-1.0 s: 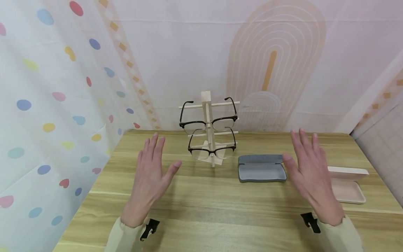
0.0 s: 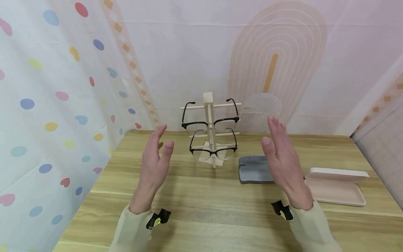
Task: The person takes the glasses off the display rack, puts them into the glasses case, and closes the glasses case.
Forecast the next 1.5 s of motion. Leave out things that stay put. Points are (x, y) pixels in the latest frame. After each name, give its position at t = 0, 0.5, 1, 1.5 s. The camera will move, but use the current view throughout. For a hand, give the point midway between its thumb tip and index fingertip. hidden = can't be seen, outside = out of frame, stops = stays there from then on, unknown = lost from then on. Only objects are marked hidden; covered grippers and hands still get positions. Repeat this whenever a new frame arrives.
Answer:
left hand: (160, 132) (161, 126) (168, 121) (170, 119)
right hand: (256, 127) (250, 119) (240, 116) (234, 114)

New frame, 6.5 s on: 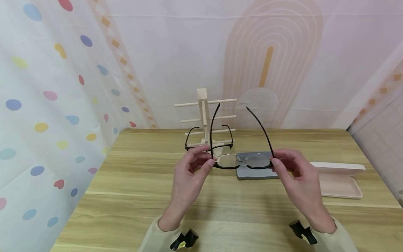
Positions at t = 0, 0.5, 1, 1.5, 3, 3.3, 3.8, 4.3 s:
left hand: (203, 154) (206, 156) (206, 157) (207, 159) (206, 161) (205, 161) (207, 163) (209, 166)
right hand: (263, 158) (262, 163) (262, 165) (261, 165) (259, 169) stops

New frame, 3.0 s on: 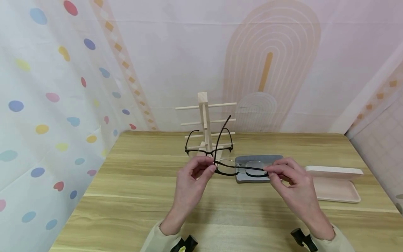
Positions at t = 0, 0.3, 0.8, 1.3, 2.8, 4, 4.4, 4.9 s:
black half-rim glasses: (242, 169) (242, 169) (242, 169) (241, 170) (242, 171) (248, 176) (250, 176) (252, 176)
left hand: (206, 164) (205, 164) (207, 166) (209, 168) (211, 173) (214, 177) (215, 178) (219, 178)
right hand: (258, 172) (257, 172) (257, 172) (257, 172) (257, 173) (261, 172) (264, 172) (266, 173)

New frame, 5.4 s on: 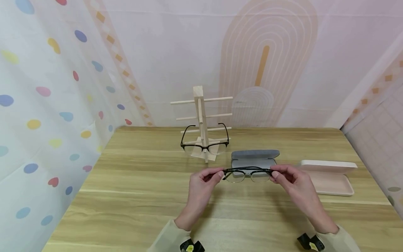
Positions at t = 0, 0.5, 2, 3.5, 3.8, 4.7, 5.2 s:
black half-rim glasses: (248, 174) (250, 172) (254, 166) stops
left hand: (214, 171) (216, 169) (223, 164) stops
right hand: (261, 169) (263, 168) (265, 162) (265, 161) (265, 161) (264, 164) (264, 165)

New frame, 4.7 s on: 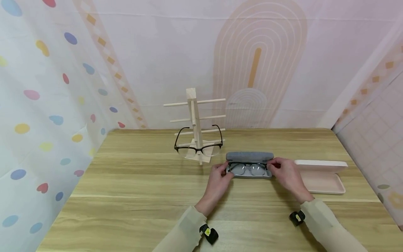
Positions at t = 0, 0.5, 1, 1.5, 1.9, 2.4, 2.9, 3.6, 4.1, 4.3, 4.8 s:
left hand: (220, 167) (220, 167) (219, 169) (218, 167) (221, 162) (222, 156) (223, 154) (223, 155) (223, 157) (223, 159) (224, 164)
right hand: (258, 165) (258, 165) (263, 165) (265, 164) (263, 159) (260, 153) (260, 152) (259, 155) (259, 157) (259, 159) (259, 162)

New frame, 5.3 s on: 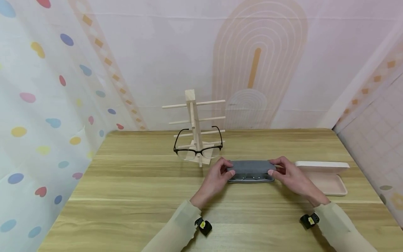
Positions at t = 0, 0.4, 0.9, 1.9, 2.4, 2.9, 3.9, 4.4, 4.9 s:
left hand: (224, 169) (225, 172) (224, 173) (224, 169) (222, 171) (219, 177) (190, 177) (165, 168) (158, 157)
right hand: (259, 166) (258, 168) (258, 171) (258, 166) (258, 164) (256, 164) (247, 162) (238, 160) (227, 156)

